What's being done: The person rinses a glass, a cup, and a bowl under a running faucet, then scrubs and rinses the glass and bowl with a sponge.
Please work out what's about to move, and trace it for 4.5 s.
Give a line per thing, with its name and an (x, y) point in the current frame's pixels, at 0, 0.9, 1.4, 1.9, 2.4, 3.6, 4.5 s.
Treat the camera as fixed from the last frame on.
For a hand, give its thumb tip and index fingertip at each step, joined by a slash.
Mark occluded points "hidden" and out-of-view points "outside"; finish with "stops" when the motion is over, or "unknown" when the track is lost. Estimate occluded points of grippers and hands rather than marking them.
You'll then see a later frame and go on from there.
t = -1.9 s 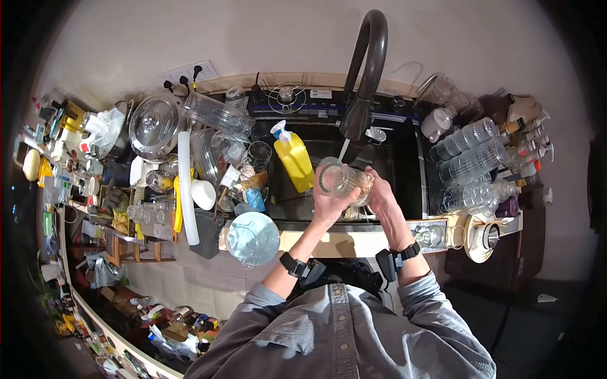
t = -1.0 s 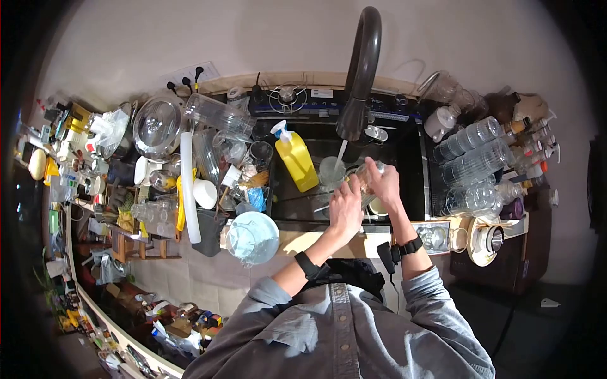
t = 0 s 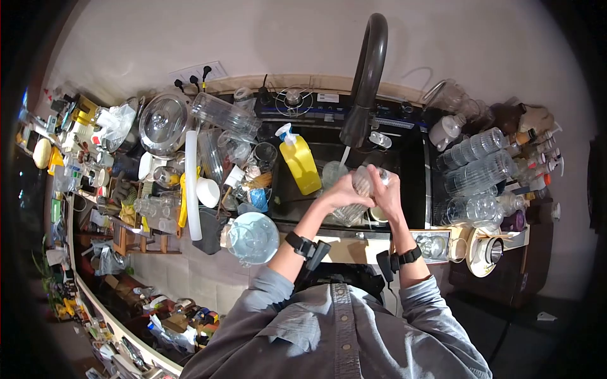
ribbed clear drinking glass: (355, 194) (344, 191) (329, 192) (328, 190) (332, 191) (318, 200) (318, 200)
tall clear drinking glass: (334, 174) (334, 174) (334, 174) (336, 174) (357, 177) (362, 180) (374, 181)
orange dish sponge: (373, 179) (384, 176) (369, 188) (350, 192) (361, 194) (383, 189) (383, 209)
left hand: (371, 206)/(364, 178) (350, 207)/(337, 173) (331, 210)/(320, 177) (329, 208)/(318, 178) (331, 208)/(322, 179) (354, 167)/(342, 169) (374, 158)/(369, 170)
right hand: (370, 167)/(371, 181) (393, 167)/(392, 171) (369, 181)/(369, 173) (347, 187)/(347, 186) (359, 183)/(362, 183) (386, 186)/(377, 181) (388, 211)/(381, 206)

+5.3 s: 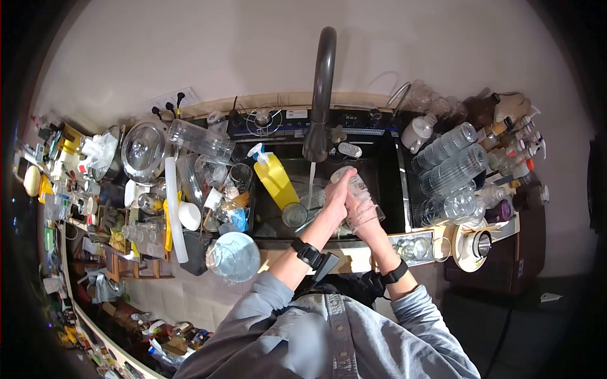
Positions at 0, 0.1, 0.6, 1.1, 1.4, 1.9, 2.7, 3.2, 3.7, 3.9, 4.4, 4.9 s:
tall clear drinking glass: (354, 194) (353, 195) (363, 198) (357, 203) (356, 195) (362, 200) (357, 200) (353, 196) (347, 195) (340, 200) (345, 192) (340, 180)
orange dish sponge: (354, 192) (353, 192) (358, 191) (354, 194) (357, 213) (381, 212) (379, 192) (365, 187) (360, 185) (354, 186) (353, 181) (372, 177)
left hand: (355, 169)/(352, 177) (351, 170)/(350, 178) (355, 180)/(357, 183) (355, 183)/(362, 188) (349, 172)/(356, 178) (382, 210)/(362, 182) (363, 219)/(359, 211) (356, 221)/(341, 192) (347, 216)/(337, 189) (345, 214)/(337, 186) (357, 209)/(339, 179) (343, 197)/(330, 164)
right hand: (344, 200)/(341, 185) (344, 195)/(342, 181) (354, 196)/(352, 188) (360, 193)/(350, 186) (373, 212)/(365, 201) (383, 189)/(371, 196) (382, 166)/(377, 187) (361, 165)/(363, 180) (354, 169)/(359, 185) (349, 169)/(358, 185) (347, 166)/(354, 179) (384, 157)/(385, 165)

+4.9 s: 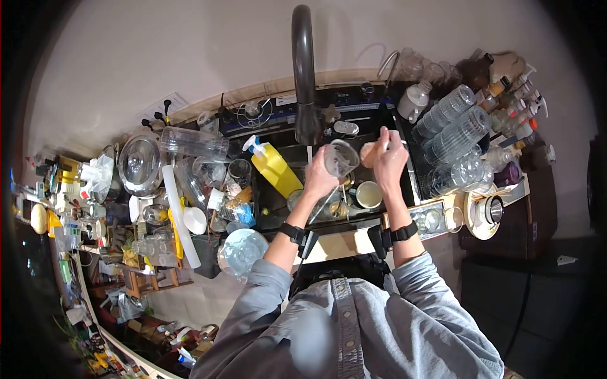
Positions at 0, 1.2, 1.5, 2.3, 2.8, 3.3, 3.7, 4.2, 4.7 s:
tall clear drinking glass: (340, 160) (313, 166) (316, 167) (320, 181) (310, 178) stops
orange dish sponge: (372, 153) (351, 207) (361, 207) (337, 188) (350, 195) (342, 208) (365, 177) (351, 170) (364, 168)
left hand: (345, 178)/(327, 146) (325, 178)/(300, 153) (327, 179)/(305, 153) (315, 192)/(309, 167) (331, 174)/(322, 168) (329, 161)/(337, 168) (348, 163)/(347, 182) (348, 184)/(349, 191) (351, 180)/(345, 191)
right hand: (382, 130)/(383, 139) (342, 196)/(344, 196) (352, 193)/(357, 191) (333, 170)/(337, 170) (352, 177)/(354, 180) (345, 189)/(340, 195) (380, 169)/(368, 173) (351, 173)/(352, 165) (368, 167)/(364, 165)

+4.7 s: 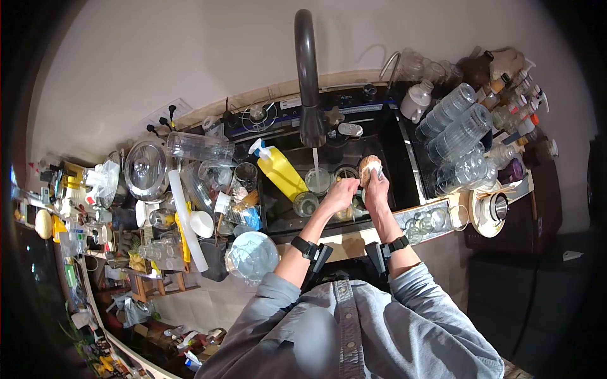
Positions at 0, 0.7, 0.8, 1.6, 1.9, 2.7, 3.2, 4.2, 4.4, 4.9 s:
orange dish sponge: (369, 169) (360, 187) (360, 182) (377, 180) (375, 188) (382, 188) (379, 187) (380, 190) (380, 191) (368, 170)
small clear glass: (344, 212) (344, 212) (344, 212) (344, 212) (344, 212) (356, 190) (320, 165) (345, 188) (344, 185) (340, 183)
left hand: (357, 181)/(351, 192) (345, 185)/(338, 188) (344, 182)/(337, 189) (313, 183)/(308, 188) (338, 193)/(331, 191) (356, 201)/(354, 182) (331, 176)/(316, 151) (343, 166)/(342, 172) (346, 166)/(349, 175) (344, 165)/(348, 177)
right hand: (372, 168)/(368, 166) (364, 188)/(360, 185) (365, 184)/(361, 177) (384, 176)/(376, 175) (383, 181)/(375, 181) (391, 185)/(384, 185) (387, 181)/(379, 181) (389, 188)/(381, 189) (389, 188)/(380, 189) (365, 174)/(372, 165)

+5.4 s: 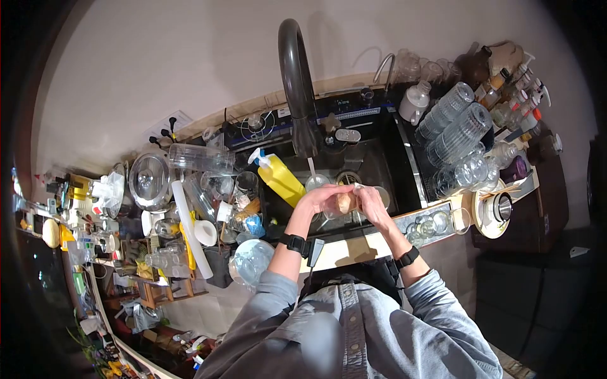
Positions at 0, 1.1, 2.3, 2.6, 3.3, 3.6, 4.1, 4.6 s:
orange dish sponge: (346, 202) (354, 202) (353, 198) (348, 194) (354, 203) (360, 202) stops
small clear glass: (336, 202) (353, 199) (352, 196) (348, 198) (353, 204) (359, 203) (354, 203) (349, 200)
left hand: (349, 185)/(352, 192) (350, 176)/(351, 176) (353, 186)/(361, 181) (340, 194)/(358, 176) (351, 183)/(358, 175) (356, 186)/(361, 179) (352, 182)/(356, 179) (338, 177)/(340, 179)
right hand: (357, 190)/(356, 194) (369, 191)/(354, 187) (351, 211)/(347, 205) (358, 210)/(352, 203) (358, 220)/(357, 213) (358, 225)/(357, 214) (356, 219)/(357, 211) (364, 217)/(371, 210)

